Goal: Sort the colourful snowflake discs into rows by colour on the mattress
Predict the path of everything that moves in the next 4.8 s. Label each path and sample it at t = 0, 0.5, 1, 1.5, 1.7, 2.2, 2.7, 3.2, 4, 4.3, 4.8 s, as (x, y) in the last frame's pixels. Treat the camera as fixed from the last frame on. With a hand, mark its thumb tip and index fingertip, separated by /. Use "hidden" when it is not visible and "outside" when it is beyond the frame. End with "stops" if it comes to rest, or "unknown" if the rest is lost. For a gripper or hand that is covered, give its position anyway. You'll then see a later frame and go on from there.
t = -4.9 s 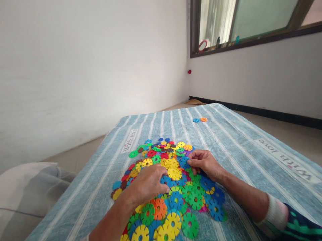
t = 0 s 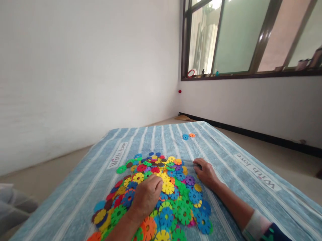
left hand: (160, 182)/(161, 188) (161, 182)/(162, 188) (166, 186)/(169, 181) (168, 190)/(168, 185) (168, 187)/(166, 185) (164, 180)/(161, 190) (163, 180)/(160, 188) (161, 180)/(161, 188) (162, 186)/(162, 187) (166, 196)/(162, 192) (167, 199)/(163, 196)
right hand: (197, 168)/(193, 165) (199, 173)/(196, 170) (199, 172)/(197, 171) stops

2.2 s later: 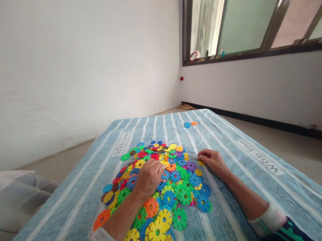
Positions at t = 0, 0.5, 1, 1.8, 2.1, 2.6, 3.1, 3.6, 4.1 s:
left hand: (164, 166)/(162, 174) (162, 165)/(160, 173) (161, 165)/(161, 173) (162, 171)/(162, 172) (166, 179)/(163, 176) (167, 182)/(163, 180) (161, 171)/(163, 160) (164, 168)/(165, 166) (156, 163)/(158, 166)

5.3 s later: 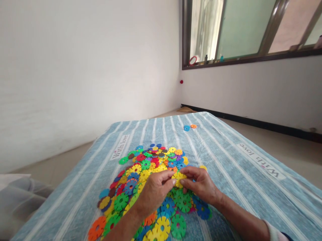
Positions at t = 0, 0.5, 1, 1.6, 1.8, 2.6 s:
yellow snowflake disc: (178, 179) (184, 173) stops
left hand: (176, 181)/(178, 185) (158, 168)/(162, 168) (159, 177)/(163, 174) (160, 174)/(163, 177) (159, 174)/(161, 178) (155, 166)/(157, 172)
right hand: (180, 182)/(178, 178) (184, 174)/(186, 172) stops

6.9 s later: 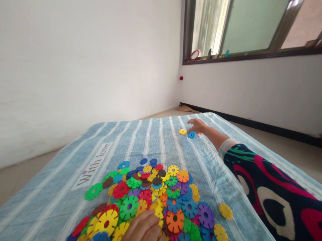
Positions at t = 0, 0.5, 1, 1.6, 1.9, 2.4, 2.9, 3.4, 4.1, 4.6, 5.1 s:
blue snowflake disc: hidden hidden hidden hidden hidden outside outside outside outside outside (241, 220)
right hand: (188, 132)/(187, 124) (190, 137)/(186, 133) (188, 143)/(186, 140) (196, 226)/(189, 211) outside/(202, 230) (230, 217)/(224, 214) outside/(222, 238) outside outside outside (243, 220)/(231, 202)

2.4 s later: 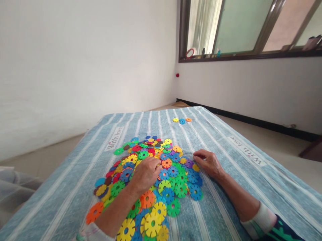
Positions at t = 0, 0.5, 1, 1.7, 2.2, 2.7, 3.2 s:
blue snowflake disc: (193, 177) (193, 177) (193, 177) (194, 173) (192, 165) (197, 155) (199, 155)
right hand: (195, 158)/(192, 158) (193, 174)/(189, 164) (194, 181)/(188, 168) (195, 178)/(193, 170) (191, 168)/(192, 165) (197, 152)/(195, 150) (199, 154)/(195, 149)

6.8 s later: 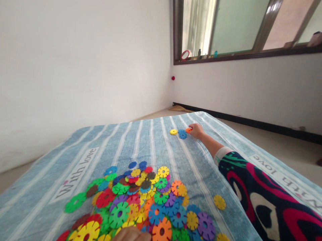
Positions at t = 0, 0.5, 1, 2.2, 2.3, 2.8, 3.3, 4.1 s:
right hand: (190, 131)/(189, 129) (191, 132)/(189, 129) (202, 150)/(199, 145) (196, 236)/(187, 228) (198, 236)/(189, 230) outside outside outside

